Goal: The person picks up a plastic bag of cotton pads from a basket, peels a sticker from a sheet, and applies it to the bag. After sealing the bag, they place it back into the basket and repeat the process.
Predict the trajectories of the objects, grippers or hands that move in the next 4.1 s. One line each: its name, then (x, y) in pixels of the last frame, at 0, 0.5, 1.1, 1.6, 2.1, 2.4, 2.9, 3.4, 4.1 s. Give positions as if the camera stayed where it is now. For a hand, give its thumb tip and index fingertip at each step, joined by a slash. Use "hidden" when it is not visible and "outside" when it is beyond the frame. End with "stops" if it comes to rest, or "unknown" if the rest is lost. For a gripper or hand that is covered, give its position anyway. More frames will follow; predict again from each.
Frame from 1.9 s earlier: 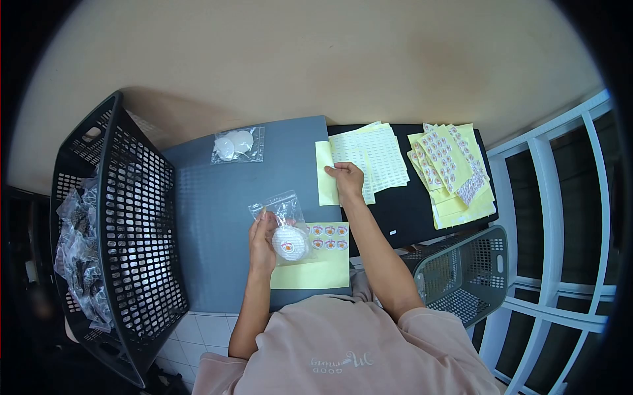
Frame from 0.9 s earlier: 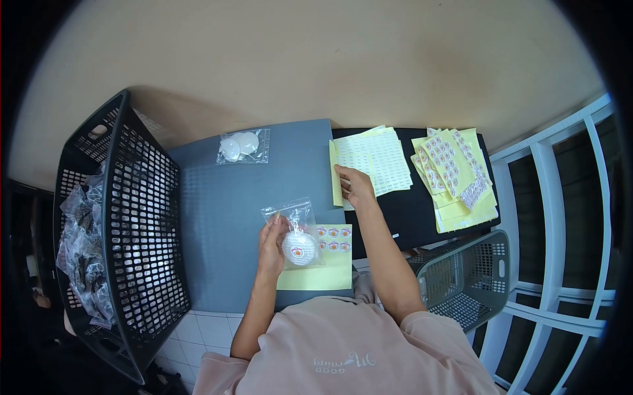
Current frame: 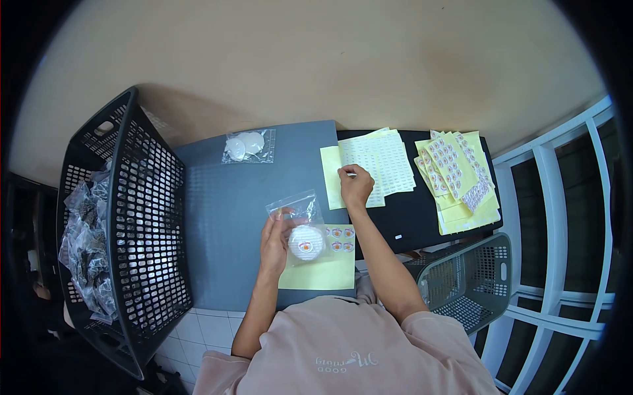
clear zip bag of cotton pads: (302, 229) (298, 217) (306, 218) (308, 219) (312, 220) (313, 220) (310, 234) (307, 245) (353, 251)
small white label: (351, 175) (329, 170) (297, 209) (300, 208) (301, 208) (304, 207) (308, 223) hidden hidden
left hand: (281, 214)/(292, 215) (278, 205)/(290, 202) (283, 205)/(306, 203) (289, 210)/(308, 212) (287, 209)/(309, 215) (290, 211)/(310, 214) (300, 214)/(307, 222) (299, 203)/(298, 224) (348, 206)/(350, 222)
right hand: (341, 172)/(344, 172) (333, 177)/(336, 174) (302, 212)/(305, 205) (306, 208)/(310, 199) (304, 211)/(310, 199) (309, 209)/(314, 199) (325, 220)/(324, 213) (315, 227)/(320, 229) (382, 244)/(380, 250)

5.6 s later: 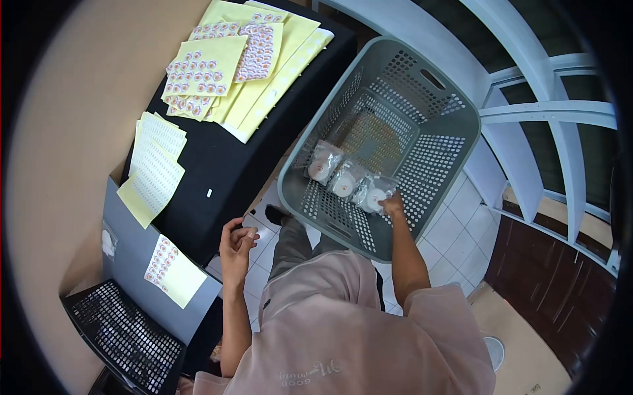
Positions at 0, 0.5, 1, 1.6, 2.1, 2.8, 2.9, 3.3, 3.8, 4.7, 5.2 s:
clear zip bag of cotton pads: (374, 195) (367, 196) (348, 186) (344, 183) (321, 202) hidden hidden hidden hidden hidden hidden
clear zip bag of cotton pads: (109, 243) (109, 243) (109, 243) (109, 243) (109, 243) (109, 243) (109, 243) (109, 241) (115, 284) (110, 274) (120, 266)
left hand: (253, 233)/(244, 220) (256, 229)/(247, 221) (256, 225)/(250, 219) (234, 238)/(230, 230) (161, 283)/(178, 292) (123, 365)/(124, 364) (110, 324)/(108, 321) (115, 253)/(103, 242) (100, 294)/(94, 281) (101, 288)/(102, 281) (108, 277)/(110, 269)
right hand: (377, 200)/(391, 191) (367, 204)/(372, 195) (349, 194)/(354, 186) (343, 195)/(346, 179) (306, 140)/(311, 147) (169, 241)/(174, 235) (171, 244)/(174, 235) (165, 238)/(170, 232) (99, 278)/(97, 268) (99, 277)/(93, 264) (110, 267)/(103, 255)

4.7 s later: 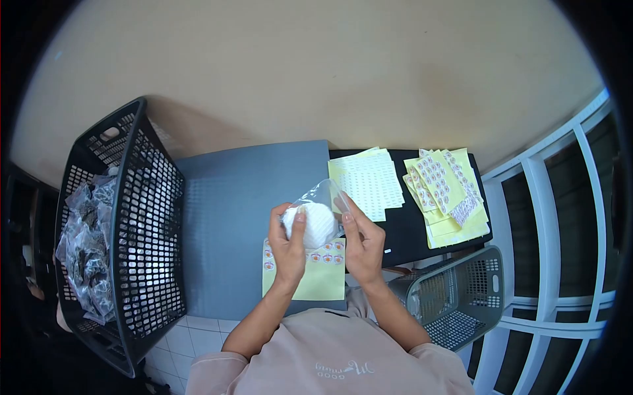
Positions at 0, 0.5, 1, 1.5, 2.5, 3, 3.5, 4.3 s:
clear zip bag of cotton pads: (316, 217) (324, 223) (341, 238) (317, 230) (313, 284) (310, 247) (320, 212) (323, 218)
round orange and white sticker: hidden hidden hidden (338, 243) (340, 256) (359, 240) (330, 244) (330, 238)
left hand: (299, 213)/(298, 208) (308, 215)/(311, 211) (337, 225)/(341, 224) (310, 213)/(311, 220) (311, 264)/(320, 267) (298, 228)/(308, 233) (304, 197)/(319, 196) (311, 205)/(323, 204)
right hand: (345, 217)/(343, 198) (353, 223)/(349, 205) (358, 214)/(352, 208) (333, 230)/(329, 229) (342, 258)/(342, 257) (367, 242)/(364, 238) (340, 250)/(336, 238) (331, 236)/(342, 225)

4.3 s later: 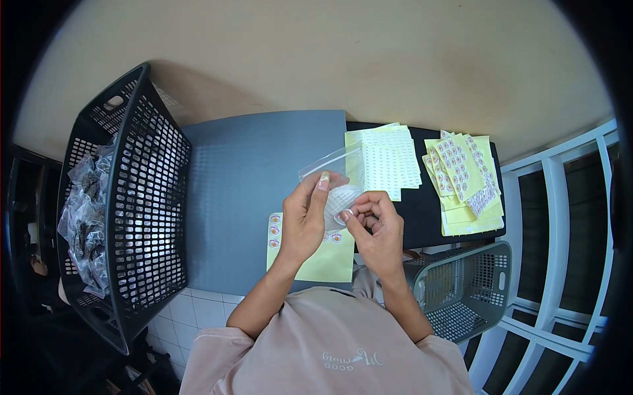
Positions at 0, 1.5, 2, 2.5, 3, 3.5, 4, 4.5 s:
clear zip bag of cotton pads: (336, 194) (330, 200) (322, 204) (319, 198) (314, 196) (320, 203) (322, 200) (328, 203)
round orange and white sticker: (342, 216) (336, 215) (322, 223) (334, 221) (330, 217) (331, 224) (322, 213) (327, 214)
left hand: (324, 179)/(338, 178) (315, 179)/(327, 181) (303, 187)/(315, 193) (299, 179)/(313, 185) (297, 176)/(311, 181) (306, 179)/(316, 187) (310, 179)/(322, 186) (313, 182)/(325, 188)
right hand: (344, 215)/(357, 203) (336, 207)/(339, 204) (321, 224)/(328, 210) (334, 219)/(326, 204) (335, 222)/(332, 209) (332, 227)/(331, 224) (326, 213)/(328, 210) (327, 208)/(349, 184)

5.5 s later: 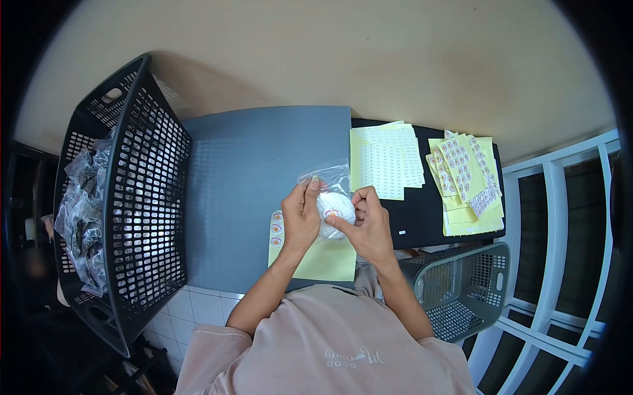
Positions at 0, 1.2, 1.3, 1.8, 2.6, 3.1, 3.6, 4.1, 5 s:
clear zip bag of cotton pads: (330, 202) (335, 204) (333, 203) (309, 191) (308, 210) (327, 199) (329, 200) (333, 198) (347, 177)
yellow sheet of small white labels: (377, 164) (377, 164) (377, 164) (377, 164) (355, 166) (356, 174) (356, 176) (359, 171) (381, 165)
round orange and white sticker: (332, 215) (333, 216) (333, 219) (310, 206) (310, 203) (310, 202) (315, 204) (319, 202) (350, 195)
small white label: hidden hidden hidden hidden hidden hidden (352, 159) (360, 154) (393, 161)
left hand: (314, 182)/(323, 187) (320, 180)/(333, 186) (318, 180)/(330, 186) (286, 172)/(302, 179) (307, 167)/(318, 169) (336, 166)/(337, 159) (341, 170)/(345, 158) (341, 166)/(341, 153) (331, 165)/(345, 161)
right hand: (331, 219)/(354, 204) (330, 213)/(339, 199) (334, 211)/(340, 198) (346, 207)/(354, 199) (335, 207)/(339, 194) (358, 163)/(360, 159) (353, 158)/(353, 157) (363, 151)/(362, 150) (394, 167)/(401, 161)

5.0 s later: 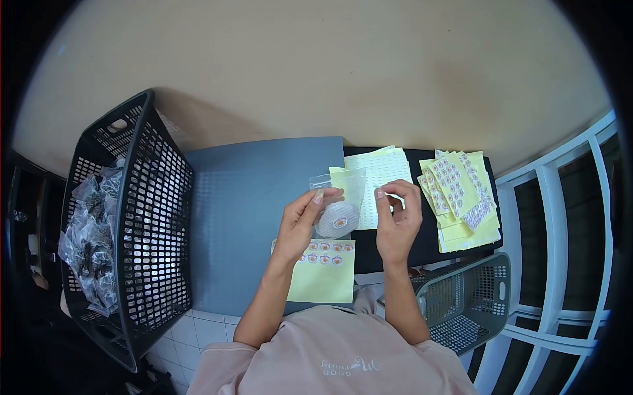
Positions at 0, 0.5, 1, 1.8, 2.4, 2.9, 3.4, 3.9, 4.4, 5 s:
clear zip bag of cotton pads: (337, 205) (343, 210) (344, 212) (339, 227) (335, 222) (336, 220) (331, 223) (332, 224) (331, 225) (338, 228)
round orange and white sticker: (340, 222) hidden hidden (335, 244) (339, 241) (343, 237) hidden hidden hidden (332, 241)
small white label: (378, 189) (337, 202) (336, 202) (357, 210) (335, 206) (333, 208) (335, 213) (333, 216) (331, 216) (338, 218)
left hand: (322, 196)/(335, 191) (326, 209)/(342, 193) (327, 214)/(341, 199) (334, 208)/(343, 208) (325, 206)/(336, 206) (323, 207)/(334, 206) (323, 209)/(334, 210) (327, 213)/(335, 214) (323, 214)/(331, 215) (331, 213)/(335, 217)
right hand: (379, 194)/(386, 188) (343, 205)/(346, 199) (343, 202)/(349, 193) (356, 213)/(356, 210) (342, 213)/(345, 202) (345, 213)/(347, 207) (341, 218)/(345, 212) (341, 219)/(347, 214) (342, 218)/(354, 198) (355, 214)/(364, 200)

